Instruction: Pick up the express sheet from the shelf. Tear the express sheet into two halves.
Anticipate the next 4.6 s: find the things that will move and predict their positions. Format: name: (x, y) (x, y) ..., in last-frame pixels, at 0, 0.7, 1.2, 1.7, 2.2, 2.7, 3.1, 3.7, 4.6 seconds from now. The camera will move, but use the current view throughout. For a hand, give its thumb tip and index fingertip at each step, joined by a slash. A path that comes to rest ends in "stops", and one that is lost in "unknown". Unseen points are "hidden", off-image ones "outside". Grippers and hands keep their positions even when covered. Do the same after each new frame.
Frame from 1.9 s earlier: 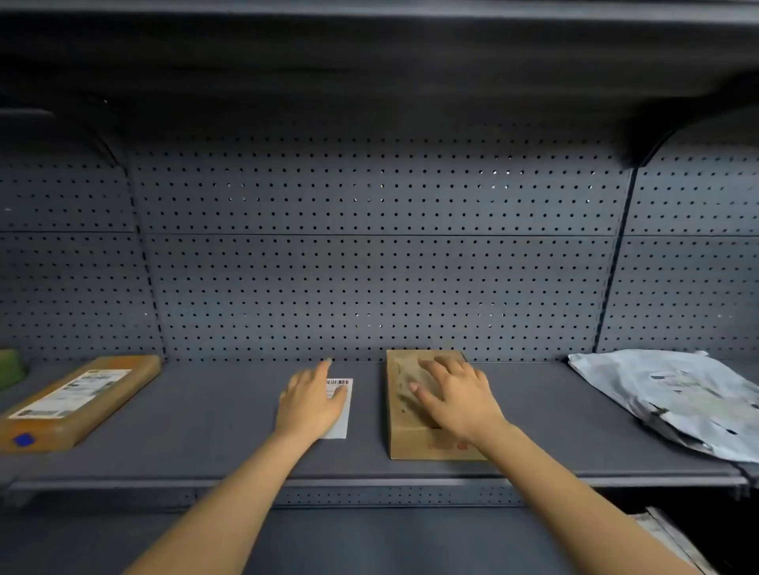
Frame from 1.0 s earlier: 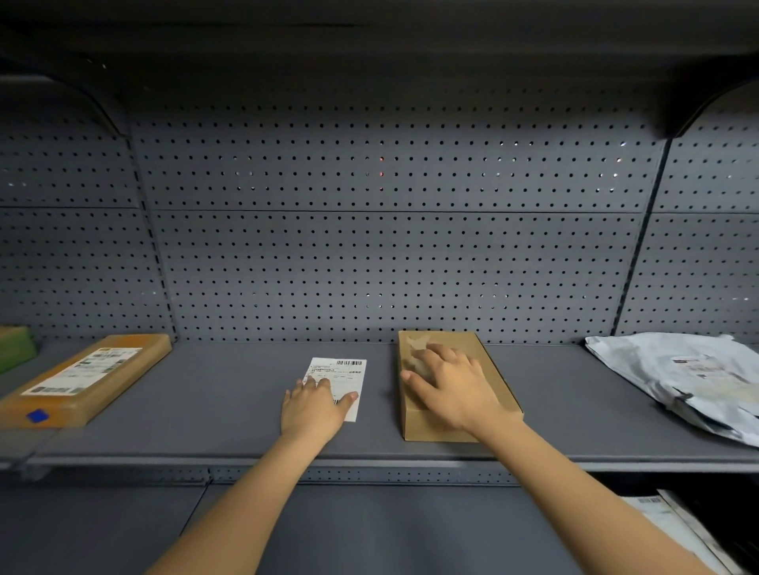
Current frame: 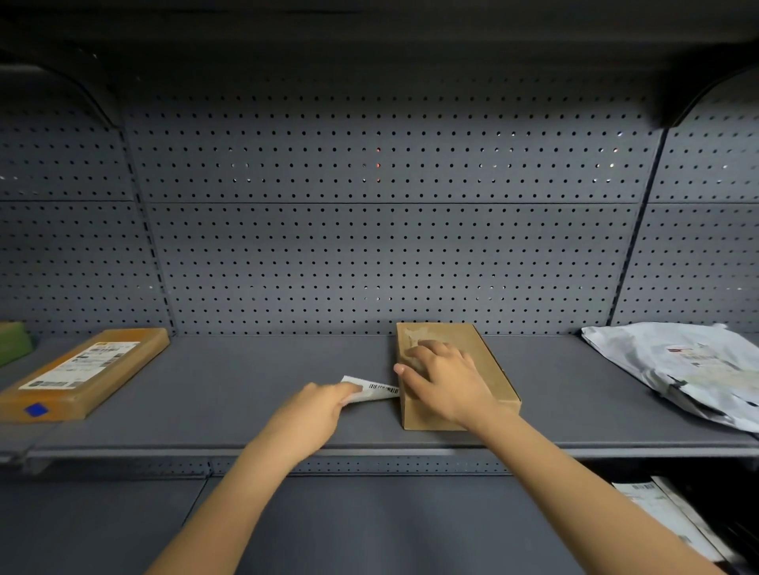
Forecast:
white printed express label: (362, 391) (394, 336) (421, 342) (429, 336) (432, 338) (420, 337) (415, 326) (409, 340) (414, 317)
left hand: (334, 396)/(361, 387) (349, 396)/(384, 340) (367, 289)/(375, 282) (375, 283)/(385, 290) (380, 294)/(391, 298) (382, 286)/(393, 288) (399, 276)/(404, 283) (401, 278)/(410, 283) (391, 295)/(398, 300)
right hand: (398, 365)/(406, 351) (405, 333)/(398, 323) (428, 323)/(423, 316) (431, 315)/(425, 307) (429, 321)/(425, 313) (423, 317)/(436, 293) (398, 283)/(391, 272) (405, 289)/(397, 273) (431, 281)/(422, 289)

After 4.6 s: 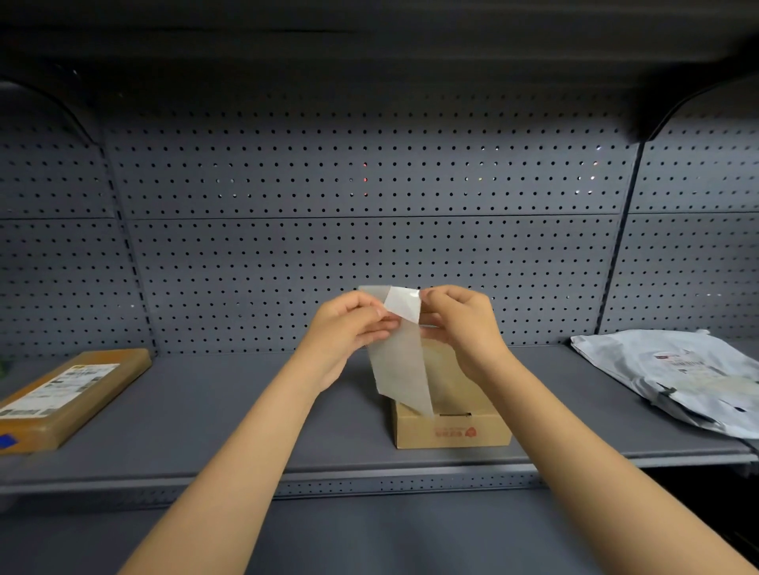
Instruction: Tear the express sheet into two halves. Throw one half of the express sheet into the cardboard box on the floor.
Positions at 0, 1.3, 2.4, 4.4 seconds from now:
white printed express label: (404, 332) (449, 310) (270, 430) outside
white label backing paper: (396, 359) (328, 331) outside outside
left hand: (380, 310)/(387, 315) (275, 342)/(271, 334) outside outside
right hand: (421, 295)/(412, 303) (510, 298)/(506, 290) (308, 371)/(306, 373) outside

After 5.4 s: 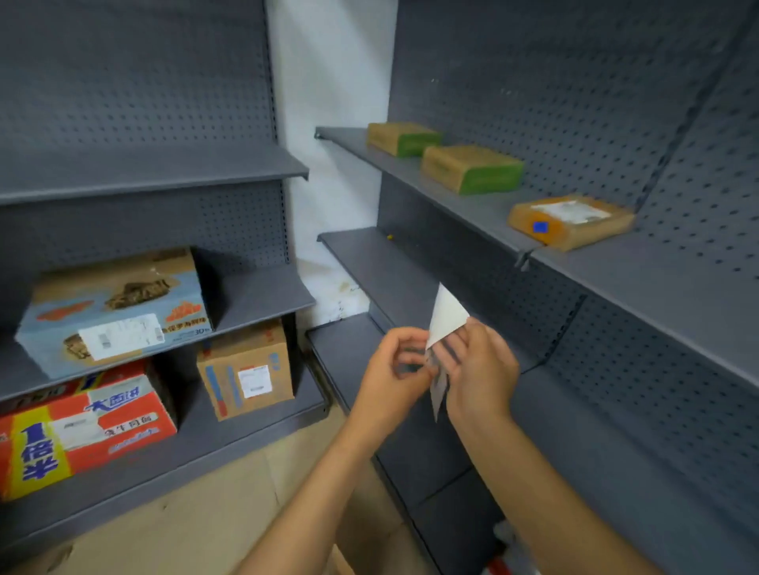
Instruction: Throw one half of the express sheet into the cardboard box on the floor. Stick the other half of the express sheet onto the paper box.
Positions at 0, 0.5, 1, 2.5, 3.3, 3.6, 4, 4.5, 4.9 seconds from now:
white printed express label: (442, 341) outside outside outside outside outside outside stops
left hand: (433, 370)/(433, 342) (734, 234)/outside outside outside outside outside outside outside outside
right hand: (467, 324)/(460, 319) outside unknown

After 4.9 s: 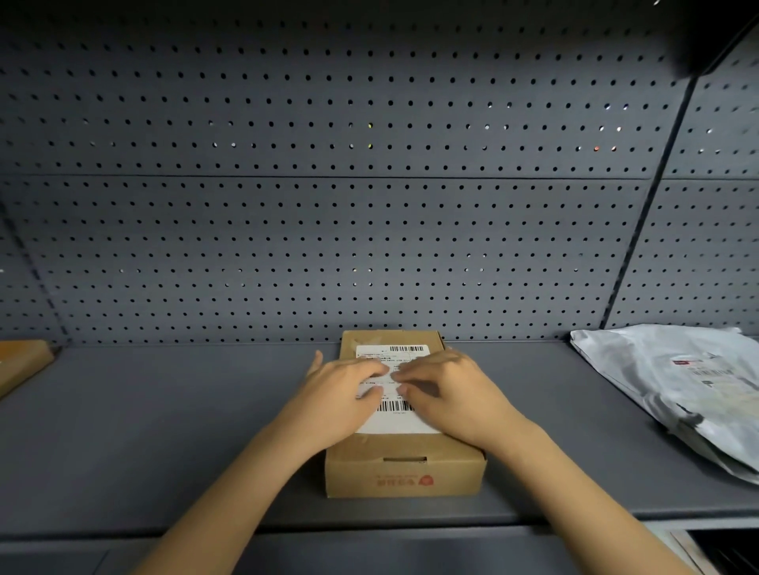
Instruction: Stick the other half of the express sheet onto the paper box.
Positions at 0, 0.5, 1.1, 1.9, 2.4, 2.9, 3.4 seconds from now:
left hand: (380, 379)/(389, 360) (384, 393)/(395, 371) (383, 412)/(395, 388) (388, 381)/(403, 369) (390, 358)/(397, 348) (391, 362)/(398, 349) (370, 398)/(387, 386)
right hand: (401, 384)/(391, 372) (408, 404)/(397, 397) (410, 417)/(401, 411) (411, 389)/(404, 385) (406, 357)/(401, 343) (401, 373)/(398, 356) (419, 409)/(411, 397)

